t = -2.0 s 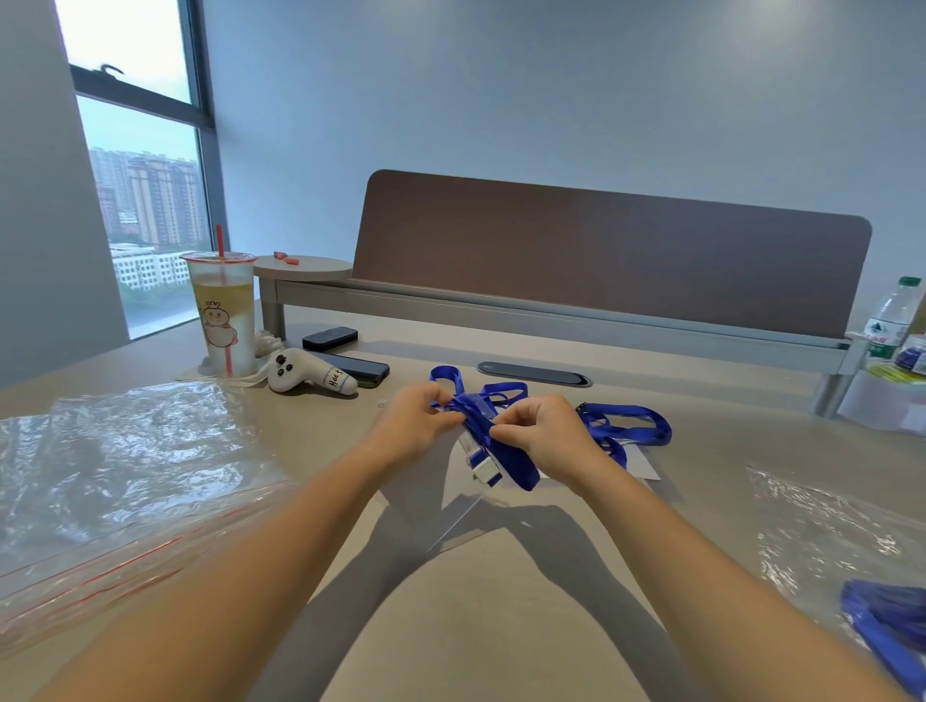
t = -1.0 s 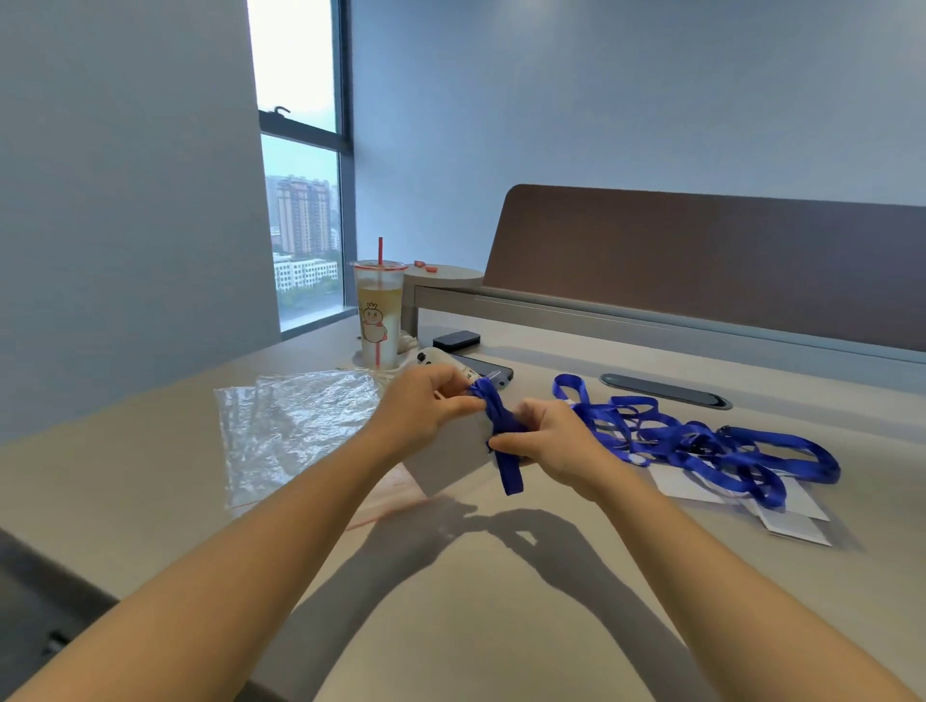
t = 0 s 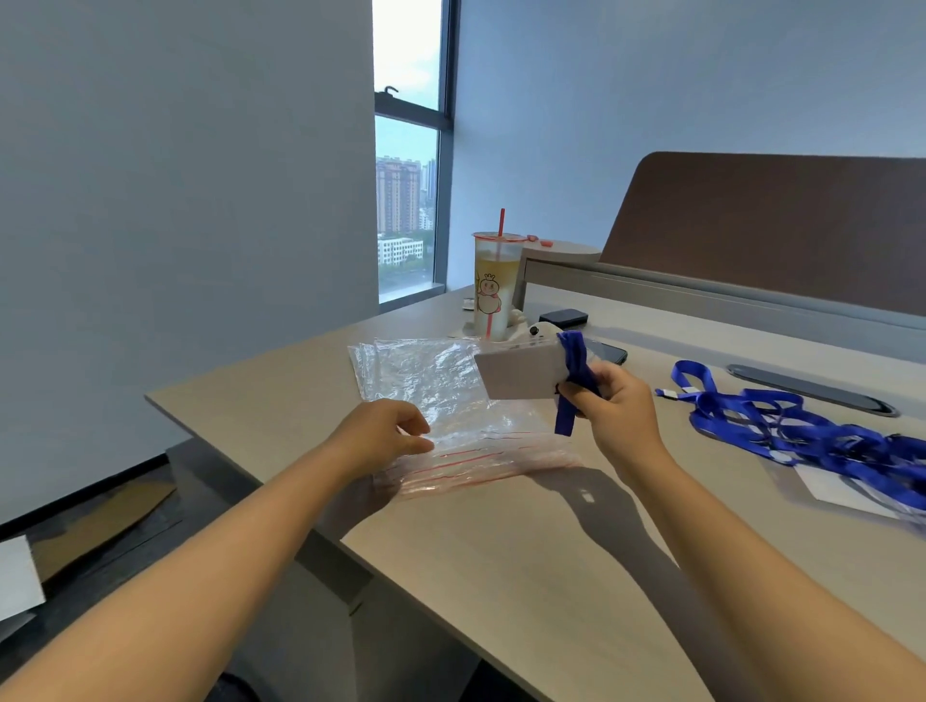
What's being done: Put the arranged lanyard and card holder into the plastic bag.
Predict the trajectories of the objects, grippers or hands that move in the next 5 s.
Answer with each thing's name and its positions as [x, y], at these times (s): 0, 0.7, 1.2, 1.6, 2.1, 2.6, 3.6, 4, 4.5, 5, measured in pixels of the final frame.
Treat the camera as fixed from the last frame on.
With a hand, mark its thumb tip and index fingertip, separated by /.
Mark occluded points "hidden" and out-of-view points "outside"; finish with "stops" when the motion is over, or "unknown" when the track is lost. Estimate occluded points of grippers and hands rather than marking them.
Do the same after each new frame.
card holder with blue lanyard: [538, 372] [534, 366] [517, 393] [511, 369] [513, 382] [506, 390] [475, 374] [466, 384] [463, 386] [502, 382]
clear zip bag: [449, 398] [451, 404] [448, 397] [446, 386] [460, 393] [468, 394] [463, 359] [460, 348] [457, 350] [471, 332]
left hand: [431, 437]/[429, 425] [408, 416]/[430, 418] [427, 422]/[447, 380] [461, 404]/[481, 338] [471, 336]/[476, 330] [475, 321]/[485, 323] [430, 248]/[438, 252] [422, 246]/[424, 250] [403, 290]/[411, 300] [401, 307]/[404, 313]
right hand: [560, 380]/[559, 371] [564, 376]/[563, 367] [540, 389]/[535, 371] [534, 360]/[539, 338] [532, 347]/[531, 322] [508, 340]/[517, 313] [523, 297]/[529, 288] [547, 278]/[556, 256] [525, 342]/[524, 343] [579, 263]/[573, 275]

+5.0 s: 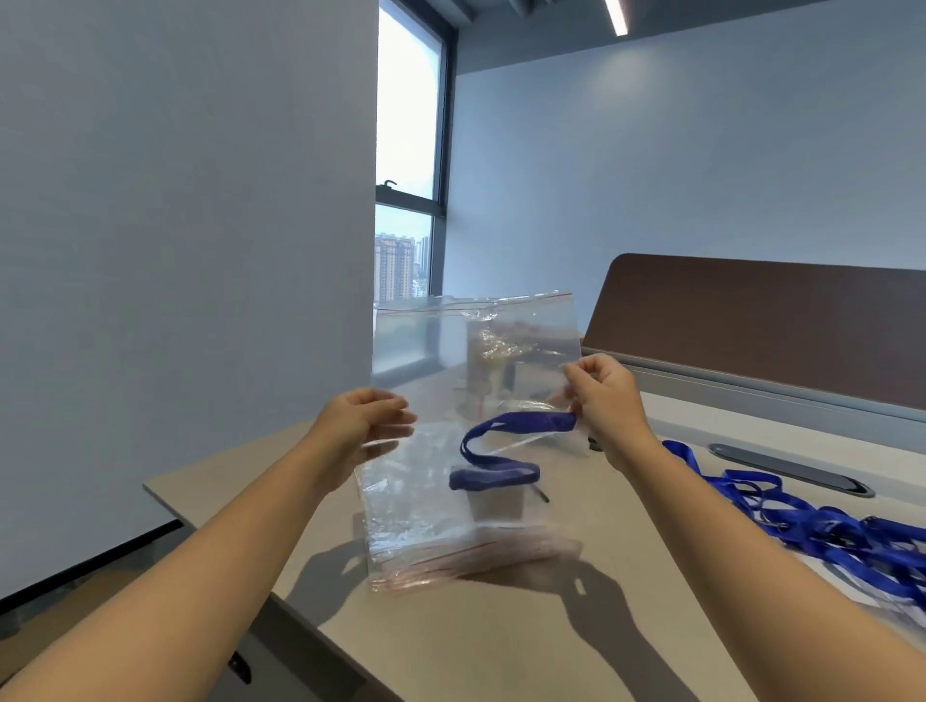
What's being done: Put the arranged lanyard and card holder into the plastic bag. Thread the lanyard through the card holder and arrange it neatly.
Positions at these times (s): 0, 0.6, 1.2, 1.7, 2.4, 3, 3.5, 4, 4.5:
card holder with blue lanyard: [499, 475] [833, 650] hidden outside outside stops
clear zip bag: [470, 427] [814, 492] outside outside outside outside stops
left hand: [405, 401]/[408, 407] [697, 370]/[671, 297] outside outside outside [897, 625]/[859, 554] [805, 574]/[766, 526] outside outside
right hand: [567, 362]/[561, 374] outside unknown

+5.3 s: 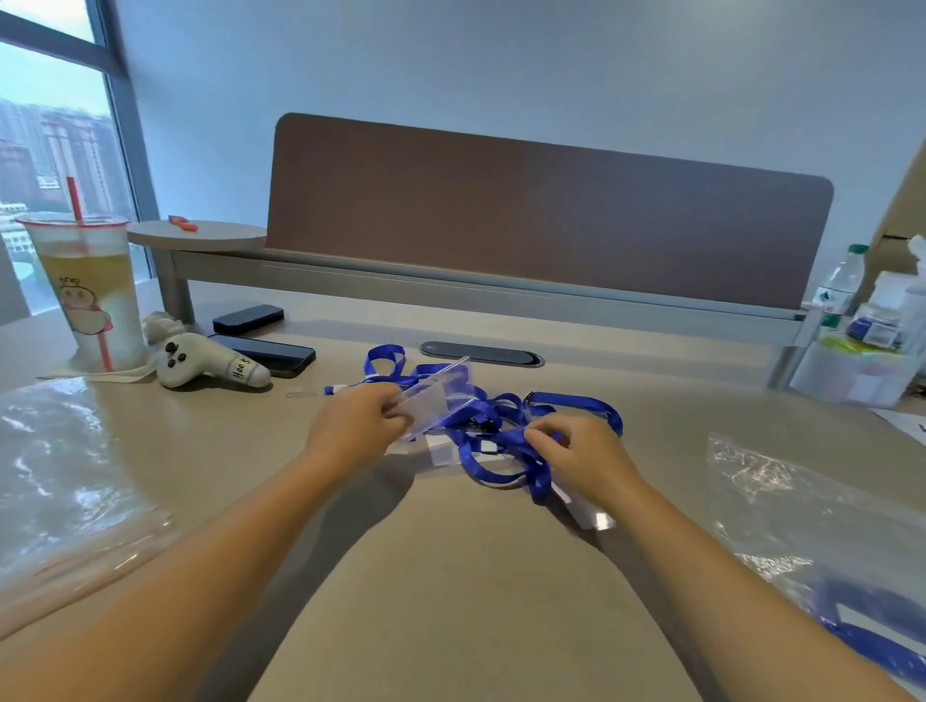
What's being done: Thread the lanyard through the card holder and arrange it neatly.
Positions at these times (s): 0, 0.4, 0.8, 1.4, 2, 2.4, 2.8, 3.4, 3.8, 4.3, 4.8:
card holder with blue lanyard: [437, 402] [443, 406] [441, 409] [472, 431] [442, 474] [389, 476] [324, 488] [188, 452] [207, 349] [160, 401] [115, 531]
pile of blue lanyards and card holders: [514, 437] [517, 432] [512, 426] [378, 500] stops
left hand: [409, 406]/[407, 410] [441, 400]/[436, 355] [440, 402]/[434, 359] [455, 407]/[457, 376] [426, 468]/[437, 410] [382, 416]/[389, 412] [325, 400]/[326, 422] [162, 371]/[169, 394] [157, 271]/[182, 291] [117, 310]/[140, 330] [134, 418]/[131, 438]
right hand: [525, 425]/[515, 428] [543, 405]/[522, 386] [531, 388]/[525, 387] [573, 386]/[557, 367] [507, 394]/[493, 364] [425, 421]/[420, 391] [357, 421]/[340, 389] [277, 438]/[278, 432] [328, 296]/[310, 295] [291, 379]/[263, 392] [266, 427]/[228, 444]

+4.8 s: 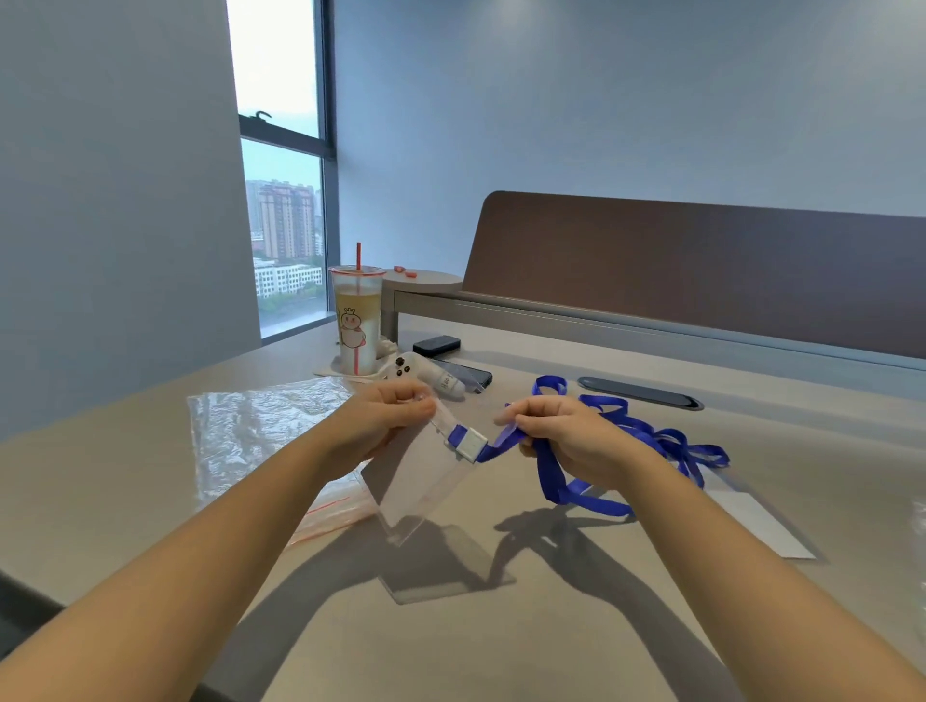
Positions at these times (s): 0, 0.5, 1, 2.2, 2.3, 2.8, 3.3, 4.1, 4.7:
card holder with blue lanyard: [424, 470] [438, 490] [449, 520] [436, 522] [437, 526] [430, 506] [445, 461] [441, 464] [419, 457]
left hand: [437, 400]/[442, 412] [474, 425]/[477, 434] [495, 465]/[505, 471] [478, 469]/[479, 459] [480, 474]/[481, 464] [472, 450]/[472, 445] [453, 390]/[456, 404] [435, 386]/[447, 398] [412, 376]/[425, 384]
right hand: [509, 419]/[493, 426] [506, 416]/[497, 423] [506, 433]/[496, 432] [502, 430]/[494, 419] [498, 420]/[491, 413] [483, 418]/[480, 414] [496, 394]/[506, 400] [493, 420]/[484, 421] [491, 434]/[484, 432]

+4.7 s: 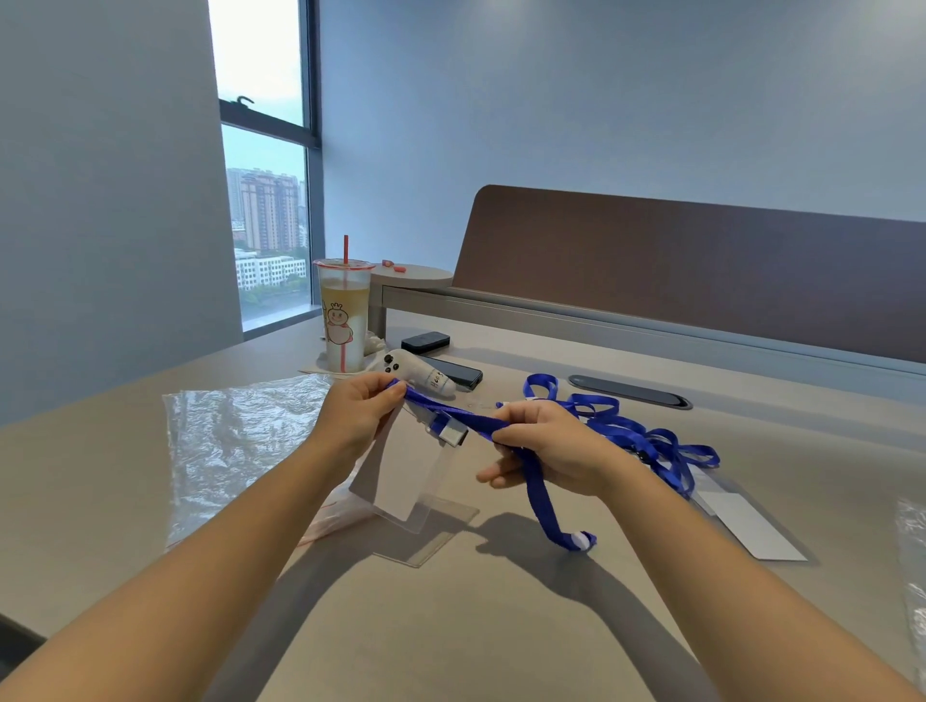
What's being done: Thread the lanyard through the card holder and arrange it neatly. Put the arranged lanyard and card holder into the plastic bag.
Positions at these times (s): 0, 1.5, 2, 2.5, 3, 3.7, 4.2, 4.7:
card holder with blue lanyard: [409, 460] [424, 543] [444, 546] [440, 500] [417, 476] [395, 447] [349, 444] [331, 438]
clear zip bag: [253, 449] [253, 449] [253, 449] [253, 449] [253, 449] [253, 449] [272, 455] [259, 458]
left hand: [402, 376]/[416, 384] [465, 466]/[480, 474] [484, 483]/[503, 479] [460, 424]/[465, 427] [445, 401]/[449, 397] [382, 424]/[382, 412] [237, 505]/[240, 499] [217, 474]/[223, 484]
right hand: [485, 436]/[477, 435] [504, 458]/[485, 459] [481, 431]/[466, 427] [476, 414]/[470, 411] [455, 428]/[471, 425] [421, 440]/[408, 435] [381, 441]/[377, 425] [362, 434]/[355, 420]

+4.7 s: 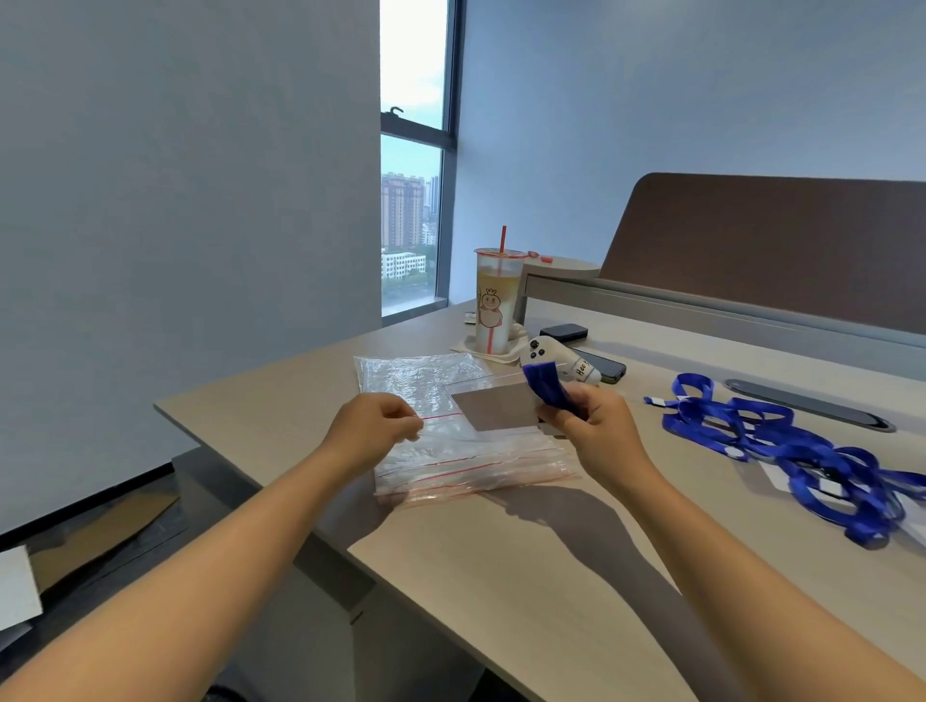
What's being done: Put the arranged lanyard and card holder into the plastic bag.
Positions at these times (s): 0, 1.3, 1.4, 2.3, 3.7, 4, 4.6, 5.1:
card holder with blue lanyard: [509, 404] [510, 393] [511, 394] [499, 415] [463, 396] [458, 396] [473, 395] [513, 476]
clear zip bag: [449, 412] [456, 406] [457, 405] [454, 417] [459, 367] [450, 364] [472, 318] [515, 382]
left hand: [413, 422]/[422, 429] [457, 371]/[468, 353] [464, 353]/[471, 347] [468, 322]/[477, 324] [403, 297]/[414, 310] [388, 310]/[392, 323] [394, 252]/[409, 271] [441, 268]/[450, 289]
right hand: [538, 403]/[530, 390] [531, 360]/[520, 325] [528, 356]/[516, 321] [495, 366]/[508, 339] [531, 305]/[558, 302] [516, 335]/[509, 344] [572, 252]/[556, 268] [594, 287]/[596, 282]

